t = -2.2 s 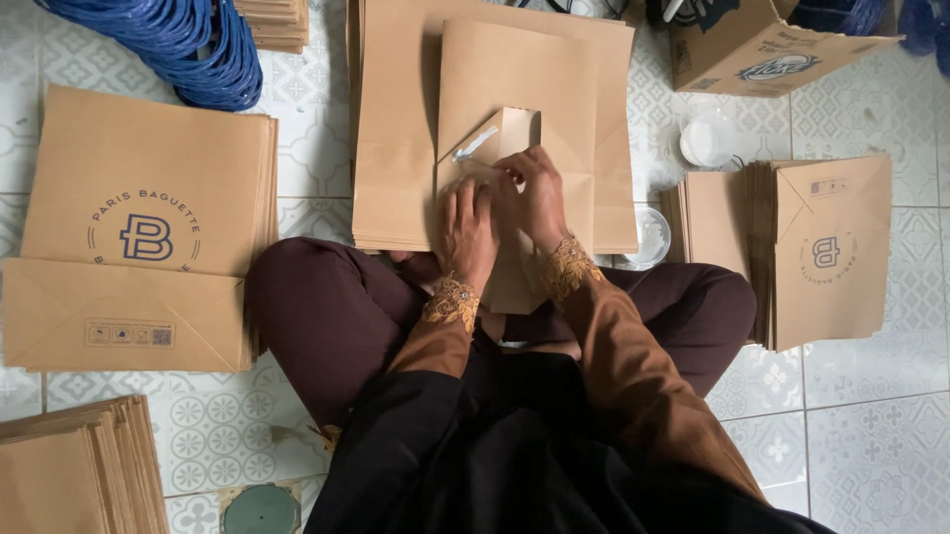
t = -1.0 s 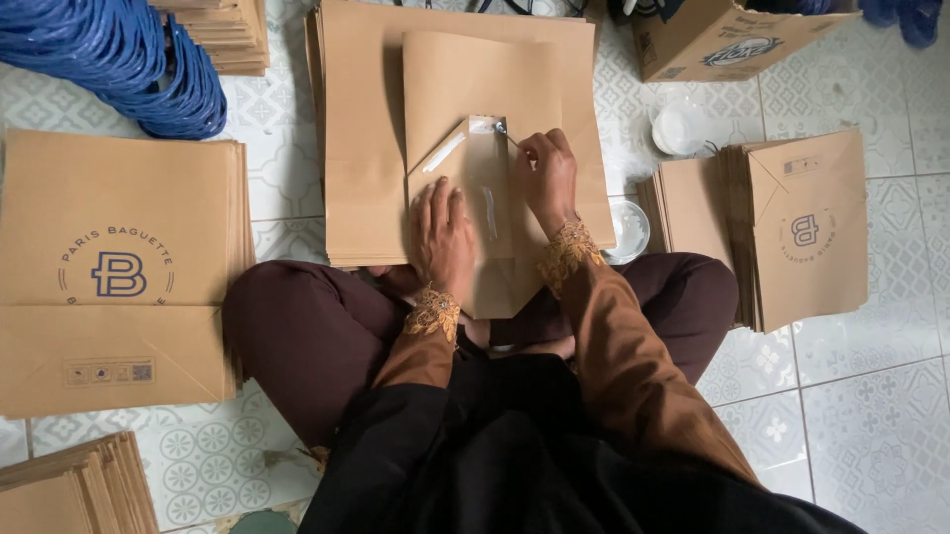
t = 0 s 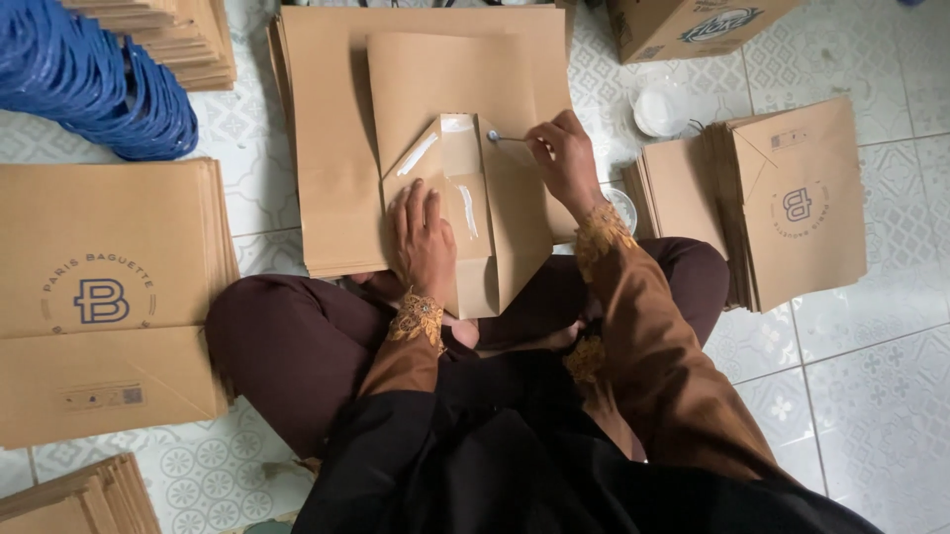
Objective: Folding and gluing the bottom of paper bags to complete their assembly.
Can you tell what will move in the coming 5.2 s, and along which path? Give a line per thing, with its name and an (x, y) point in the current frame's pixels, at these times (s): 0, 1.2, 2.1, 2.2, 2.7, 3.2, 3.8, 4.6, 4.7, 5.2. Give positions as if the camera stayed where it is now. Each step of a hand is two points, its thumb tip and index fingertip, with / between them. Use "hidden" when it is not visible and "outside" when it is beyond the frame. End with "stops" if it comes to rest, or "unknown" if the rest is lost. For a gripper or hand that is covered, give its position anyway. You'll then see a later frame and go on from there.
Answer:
brown Paris Baguette paper bag: (457, 166) (460, 162) (459, 160) (458, 159) (461, 159) (460, 160) (460, 173) (463, 189) stops
thin glue applicator stick: (512, 138) (549, 161) (437, 155) (456, 137) (442, 145) (430, 174) (541, 196) (524, 306) (533, 288) (527, 300)
right hand: (533, 143)/(529, 139) (572, 160)/(571, 156) (462, 166)/(454, 157) (476, 155)/(469, 147) (462, 160)/(457, 153) (454, 178)/(449, 173) (562, 212)/(561, 205) (550, 315)/(547, 310) (560, 300)/(558, 295) (552, 309)/(550, 303)

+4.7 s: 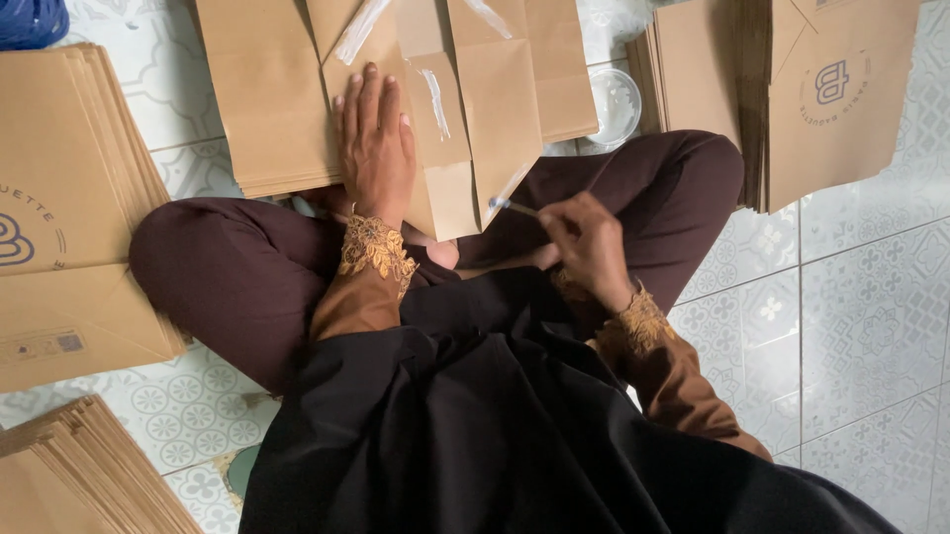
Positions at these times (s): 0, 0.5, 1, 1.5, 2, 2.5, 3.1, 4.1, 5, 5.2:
brown Paris Baguette paper bag: (433, 82) (433, 84) (432, 84) (430, 84) (433, 87) (431, 71) (420, 51) (436, 92) (436, 100) (438, 103)
thin glue applicator stick: (517, 208) (509, 222) (508, 224) (508, 230) (503, 221) (471, 94) (375, 63) (476, 230) (463, 233) (483, 228)
left hand: (402, 114)/(393, 75) (400, 115)/(392, 77) (401, 117)/(392, 79) (401, 118)/(391, 79) (401, 121)/(394, 82) (406, 121)/(394, 84) (406, 113)/(393, 86) (381, 110)/(388, 85) stops
right hand: (548, 222)/(546, 215) (538, 232)/(536, 225) (537, 237)/(534, 228) (534, 241)/(533, 233) (530, 233)/(528, 222) (503, 115)/(501, 106) (408, 63)/(401, 59) (501, 245)/(497, 236) (484, 253)/(481, 243) (500, 251)/(498, 243)

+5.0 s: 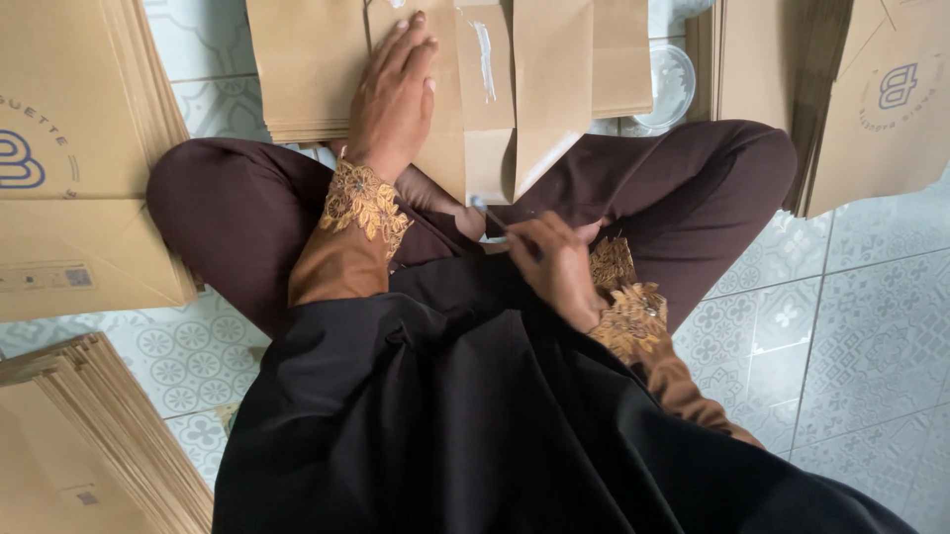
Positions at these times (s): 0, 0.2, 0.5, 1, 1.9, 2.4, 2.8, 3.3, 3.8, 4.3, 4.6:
brown Paris Baguette paper bag: (482, 71) (484, 75) (482, 71) (482, 71) (478, 34) (476, 40) (484, 46) (479, 50) stops
thin glue applicator stick: (494, 218) (516, 215) (499, 211) (500, 212) (670, 92) (669, 111) (520, 141) (466, 176) (449, 165) (420, 139) (469, 195)
left hand: (426, 77)/(432, 44) (426, 76)/(434, 41) (426, 78)/(434, 44) (425, 78)/(434, 42) (428, 86)/(438, 54) (424, 84)/(437, 52) (418, 74)/(438, 58) (415, 74)/(436, 60) (408, 74)/(435, 59) stops
right hand: (513, 242)/(512, 231) (530, 242)/(530, 233) (515, 235)/(512, 225) (528, 231)/(523, 221) (696, 98)/(691, 99) (703, 114)/(704, 107) (562, 137)/(555, 125) (491, 156)/(479, 152) (474, 156)/(464, 150) (446, 135)/(438, 129) (495, 186)/(478, 180)

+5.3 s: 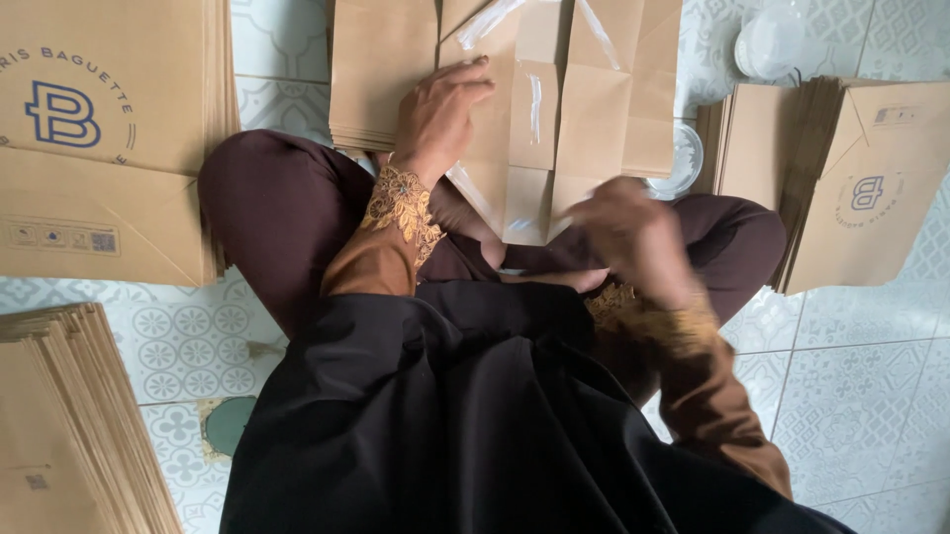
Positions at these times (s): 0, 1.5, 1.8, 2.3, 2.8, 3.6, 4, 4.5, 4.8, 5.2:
brown Paris Baguette paper bag: (534, 89) (545, 70) (546, 81) (549, 79) (545, 78) (546, 80) (549, 76) (551, 60) (555, 50) (553, 25)
thin glue applicator stick: (542, 221) hidden hidden hidden (667, 175) stops
left hand: (462, 98)/(493, 90) (472, 87)/(486, 52) (476, 89)/(498, 66) (478, 94)/(499, 75) (460, 112)/(472, 99) (474, 142)/(508, 129) (470, 227)/(498, 140) (490, 165)/(484, 136) (508, 130)/(536, 88) (515, 111)/(527, 65)
right hand: (601, 219)/(583, 210) (610, 109)/(620, 83) (611, 110)/(605, 88) (620, 120)/(587, 92) (506, 100)/(501, 53) (568, 172)/(562, 144) (575, 236)/(582, 160) (569, 184)/(590, 159) (563, 157)/(590, 108) (537, 119)/(567, 69)

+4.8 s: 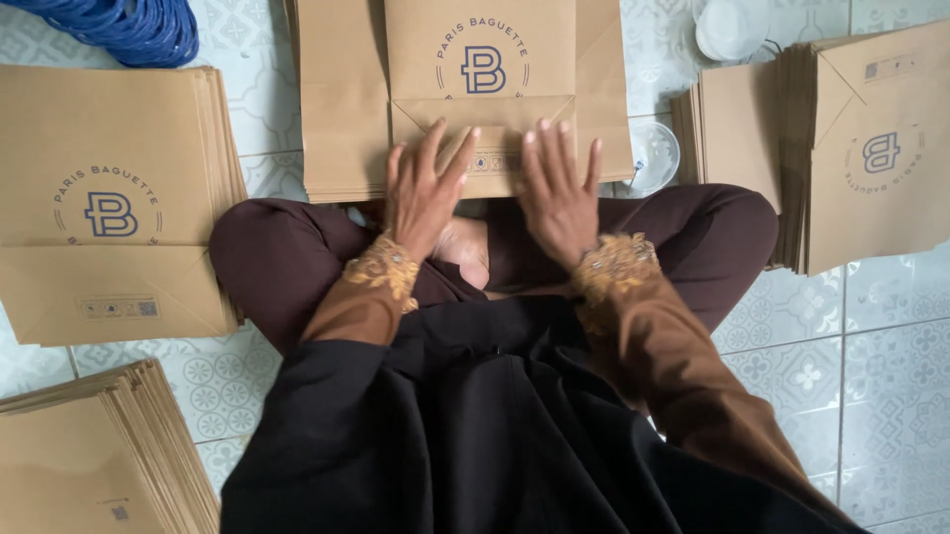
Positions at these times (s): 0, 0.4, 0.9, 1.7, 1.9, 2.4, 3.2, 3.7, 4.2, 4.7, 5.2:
brown Paris Baguette paper bag: (482, 89) (479, 66) (485, 60) (490, 67) (485, 61) (477, 66) (477, 62) (479, 53) (492, 56) stops
left hand: (461, 168)/(470, 128) (464, 150)/(464, 107) (467, 154)/(463, 107) (493, 155)/(489, 109) (501, 159)/(491, 112) (499, 161)/(503, 119) (499, 164)/(504, 121) (496, 126)/(484, 84) (450, 122)/(429, 73) (467, 123)/(422, 75) (462, 121)/(425, 76)
right hand: (516, 182)/(528, 133) (486, 152)/(502, 102) (475, 147)/(501, 95) (475, 165)/(506, 103) (480, 184)/(505, 116) (547, 184)/(544, 143) (532, 113)/(544, 67) (510, 146)/(508, 103) (545, 126)/(557, 79) (535, 122)/(559, 79) (511, 129)/(503, 92)

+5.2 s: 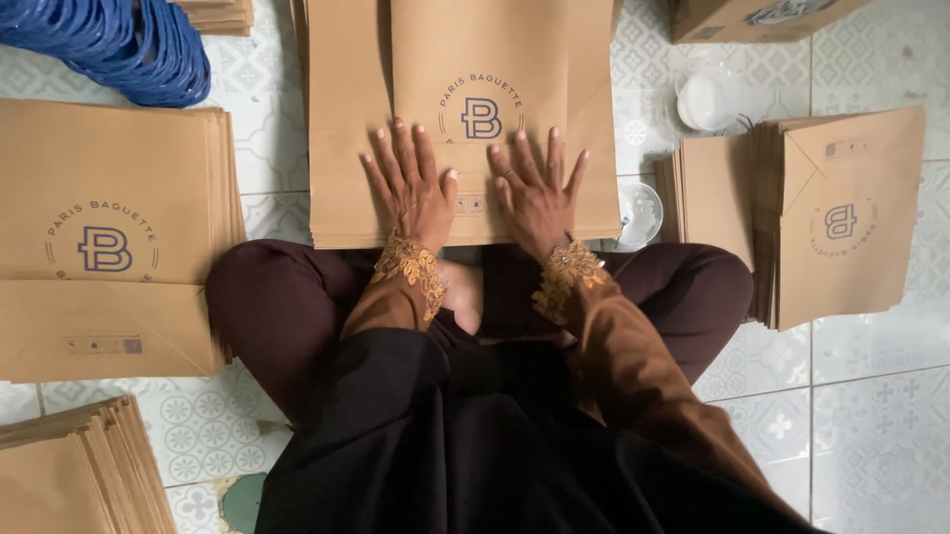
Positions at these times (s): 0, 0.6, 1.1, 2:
right hand: (498, 176)/(491, 143) (499, 171)/(504, 132) (503, 168)/(522, 122) (520, 139)/(559, 107)

